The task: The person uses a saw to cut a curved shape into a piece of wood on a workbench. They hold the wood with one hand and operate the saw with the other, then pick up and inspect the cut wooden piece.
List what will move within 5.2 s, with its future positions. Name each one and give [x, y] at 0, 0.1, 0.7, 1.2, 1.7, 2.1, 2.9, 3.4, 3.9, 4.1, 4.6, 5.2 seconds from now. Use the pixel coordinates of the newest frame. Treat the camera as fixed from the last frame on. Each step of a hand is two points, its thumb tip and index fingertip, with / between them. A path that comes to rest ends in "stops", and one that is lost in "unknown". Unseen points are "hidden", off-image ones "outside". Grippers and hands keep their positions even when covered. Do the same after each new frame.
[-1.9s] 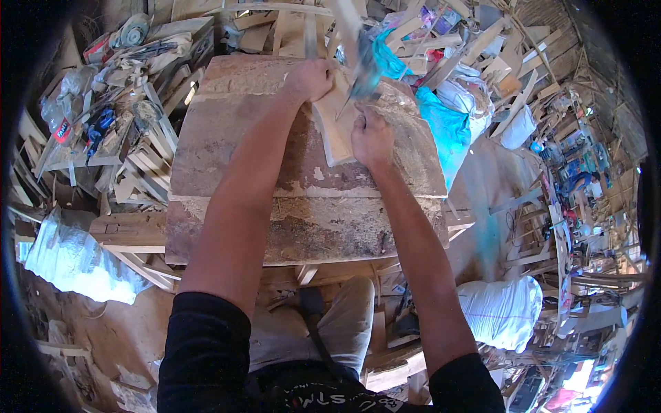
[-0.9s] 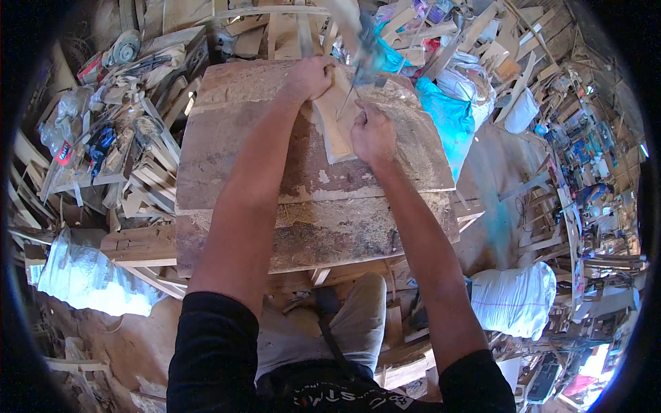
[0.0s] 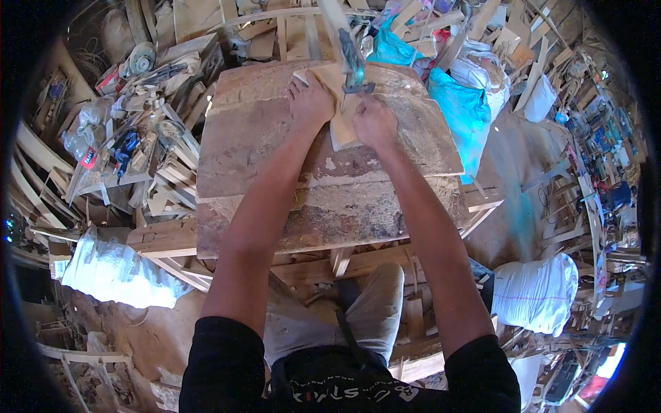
wide pale wooden board: [345, 105] [346, 106] [346, 104] [345, 102] [347, 98] [346, 97] [346, 94] [344, 94] [346, 92] [346, 92] [346, 92] [341, 92]
left hand: [324, 87]/[305, 73] [326, 89]/[306, 72] [325, 85]/[307, 70] [326, 85]/[308, 67] [329, 86]/[311, 68] [329, 86]/[314, 68] [329, 84]/[312, 64] stops

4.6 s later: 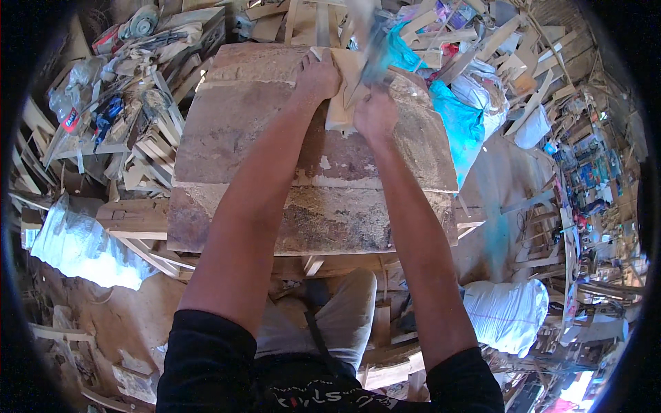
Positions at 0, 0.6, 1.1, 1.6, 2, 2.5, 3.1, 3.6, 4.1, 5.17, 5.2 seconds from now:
wide pale wooden board: [349, 88] [343, 88] [345, 86] [340, 87] [346, 86] [349, 85] [349, 82] [348, 84] [369, 90] [432, 158] [432, 158]
narrow curved wooden strip: hidden hidden hidden hidden hidden hidden hidden hidden [318, 90] [278, 138] [280, 136]
left hand: [336, 71]/[323, 50] [331, 70]/[318, 48] [331, 67]/[321, 50] [326, 65]/[317, 50] [332, 68]/[322, 48] [334, 69]/[325, 49] [333, 61]/[325, 47] [332, 62]/[326, 46] [327, 71]/[318, 50] [244, 153]/[240, 130] [247, 152]/[244, 129]
right hand: [368, 98]/[367, 81] [360, 98]/[362, 84] [360, 98]/[364, 92] [354, 97]/[358, 92] [360, 92]/[366, 84] [356, 90]/[367, 83] [358, 85]/[366, 86] [357, 87]/[362, 84] [378, 96]/[376, 83] [267, 139]/[272, 126] [270, 124]/[276, 114]

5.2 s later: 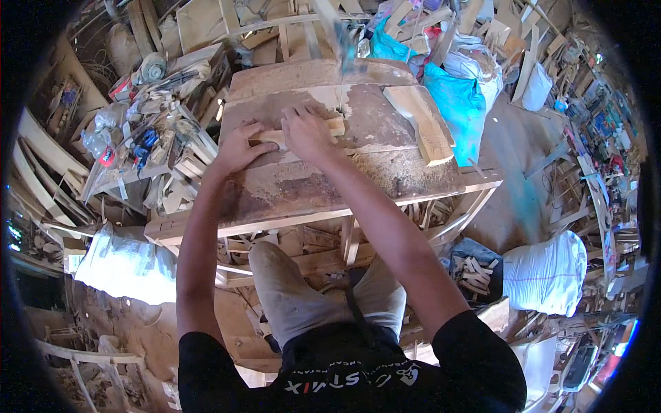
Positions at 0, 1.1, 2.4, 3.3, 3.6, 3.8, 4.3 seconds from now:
narrow curved wooden strip: [295, 131] [300, 119] [303, 116] stops
left hand: [273, 148]/[266, 132] [279, 128]/[273, 114] [280, 122]/[275, 108] stops
right hand: [285, 123]/[289, 115] [288, 110]/[294, 92] [292, 102]/[296, 89] [285, 104]/[295, 84] [281, 107]/[294, 88] [279, 106]/[294, 87] [274, 106]/[293, 87]

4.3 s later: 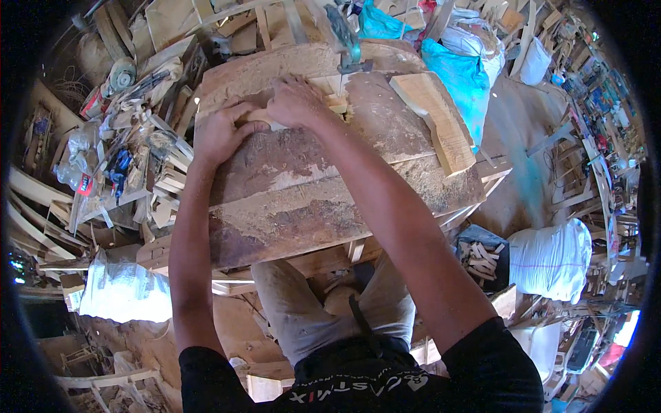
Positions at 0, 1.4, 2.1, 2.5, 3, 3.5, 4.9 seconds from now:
narrow curved wooden strip: [291, 112] [289, 109] [286, 106] [275, 105] [297, 147] [291, 134] [288, 122]
left hand: [263, 127]/[255, 109] [264, 125]/[252, 108] [263, 126]/[252, 109] [260, 128]/[246, 111] [260, 158]/[250, 133] [261, 157]/[249, 139] [257, 145]/[248, 125]
right hand: [256, 107]/[278, 79] [248, 114]/[275, 75] [261, 104]/[274, 78] [259, 106]/[264, 78] [312, 245]/[295, 228] [278, 121]/[279, 103] unknown

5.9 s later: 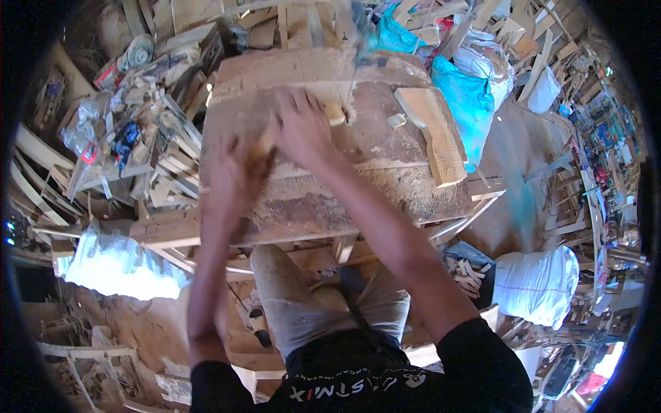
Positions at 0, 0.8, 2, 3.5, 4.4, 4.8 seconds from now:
narrow curved wooden strip: [294, 124] [372, 135] [391, 109] [393, 104] [391, 102] [390, 100]
left hand: [262, 159]/[252, 135] [271, 189]/[271, 166] [277, 188]/[273, 161] stops
right hand: [273, 114]/[284, 97] [397, 134]/[388, 113] [369, 93]/[377, 80] [367, 90]/[379, 72] [367, 88]/[376, 72] [366, 90]/[372, 76]

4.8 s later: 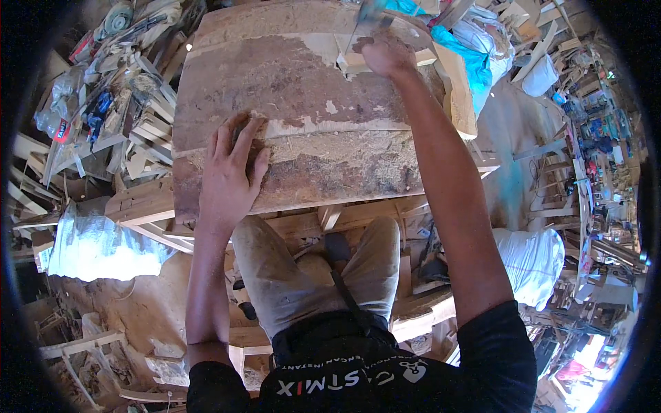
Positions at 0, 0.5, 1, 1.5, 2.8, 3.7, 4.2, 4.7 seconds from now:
narrow curved wooden strip: [389, 61] [390, 59] [390, 59] [395, 58] [394, 54] [393, 53] [392, 81] [415, 197]
left hand: [265, 149]/[260, 117] [264, 150]/[257, 117] [264, 151]/[253, 120] [268, 151]/[258, 119] [208, 150]/[183, 124] [206, 149]/[179, 124] [204, 148]/[178, 122] [195, 143]/[178, 117]
right hand: [364, 48]/[371, 35] [363, 47]/[372, 40] [367, 47]/[374, 35] [373, 44]/[378, 34] [371, 42]/[380, 37] [369, 40]/[375, 33] [370, 67]/[384, 41] [413, 216]/[430, 193]

